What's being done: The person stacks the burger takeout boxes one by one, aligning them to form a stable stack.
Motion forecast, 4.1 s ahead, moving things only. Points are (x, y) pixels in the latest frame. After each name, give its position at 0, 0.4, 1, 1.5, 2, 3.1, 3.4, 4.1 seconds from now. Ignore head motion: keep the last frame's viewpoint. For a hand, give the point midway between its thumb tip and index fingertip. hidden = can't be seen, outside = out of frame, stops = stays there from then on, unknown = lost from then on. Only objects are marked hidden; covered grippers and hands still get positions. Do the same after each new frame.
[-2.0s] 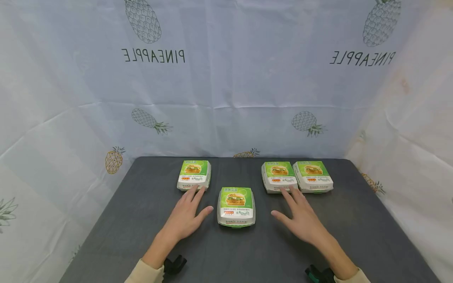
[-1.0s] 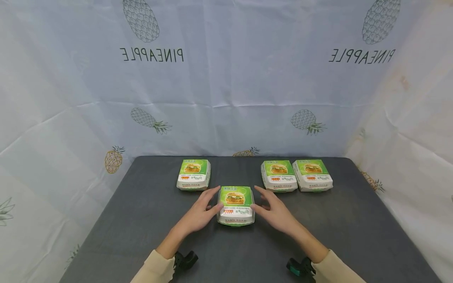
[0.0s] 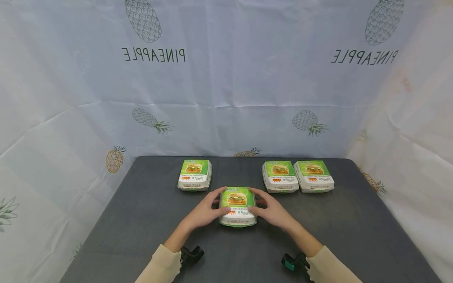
green and white burger box: (238, 207) (243, 210) (250, 216) stops
left hand: (228, 199) (233, 202) (240, 208) (242, 211) stops
right hand: (249, 200) (255, 203) (263, 209) (265, 211) (266, 211) (293, 179) (292, 176) (288, 178)

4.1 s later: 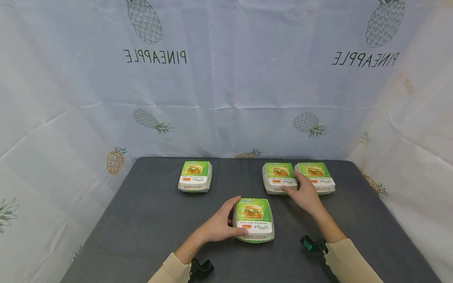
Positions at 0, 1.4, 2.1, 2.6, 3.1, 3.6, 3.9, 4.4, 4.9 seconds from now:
green and white burger box: (280, 178) (279, 177) (279, 176) (280, 174) (278, 175) (274, 182) (272, 187) (268, 197) (265, 201)
right hand: (289, 179) (288, 178) (289, 177) (291, 176) (291, 178) (288, 185) (287, 191) (280, 200) (278, 203)

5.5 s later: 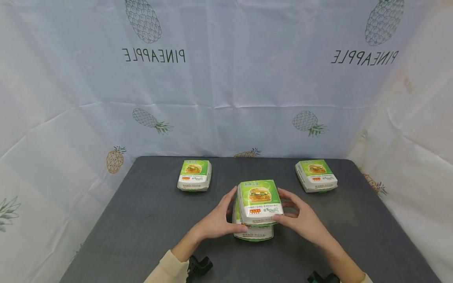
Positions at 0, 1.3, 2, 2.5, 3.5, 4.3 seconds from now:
right hand: (277, 204) (274, 207) (296, 189) (311, 175) (328, 168) (329, 176)

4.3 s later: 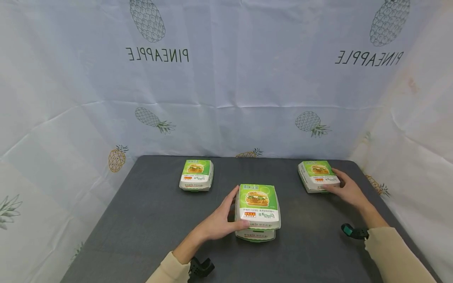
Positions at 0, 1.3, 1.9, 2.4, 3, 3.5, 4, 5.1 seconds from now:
green and white burger box: (319, 176) (308, 170) (301, 167) (295, 168) (285, 174) (278, 182) (272, 187) (270, 187)
right hand: (331, 177) (323, 171) (318, 169) (312, 170) (304, 176) (296, 184) (291, 189) (292, 190)

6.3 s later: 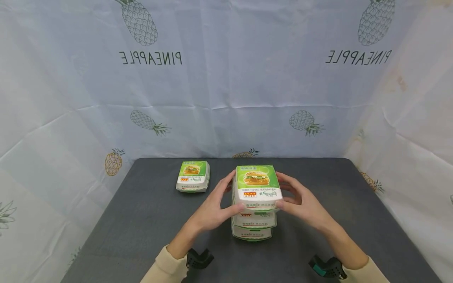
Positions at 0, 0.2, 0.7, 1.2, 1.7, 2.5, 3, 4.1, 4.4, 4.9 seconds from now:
left hand: (239, 188) (238, 189) (237, 190) (237, 190) (236, 190) (219, 188) (196, 176) (188, 173) stops

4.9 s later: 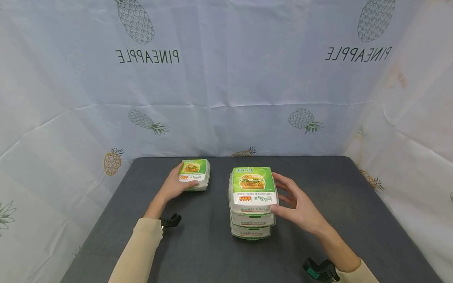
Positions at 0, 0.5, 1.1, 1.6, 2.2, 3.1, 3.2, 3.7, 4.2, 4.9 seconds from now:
green and white burger box: (194, 175) (194, 170) (197, 164) (202, 158) (207, 153) (222, 155) (225, 156) (235, 163) (243, 169) (243, 171)
left hand: (187, 172) (188, 168) (191, 162) (195, 156) (199, 152) (215, 153) (218, 154) (229, 161) (236, 168) (238, 169)

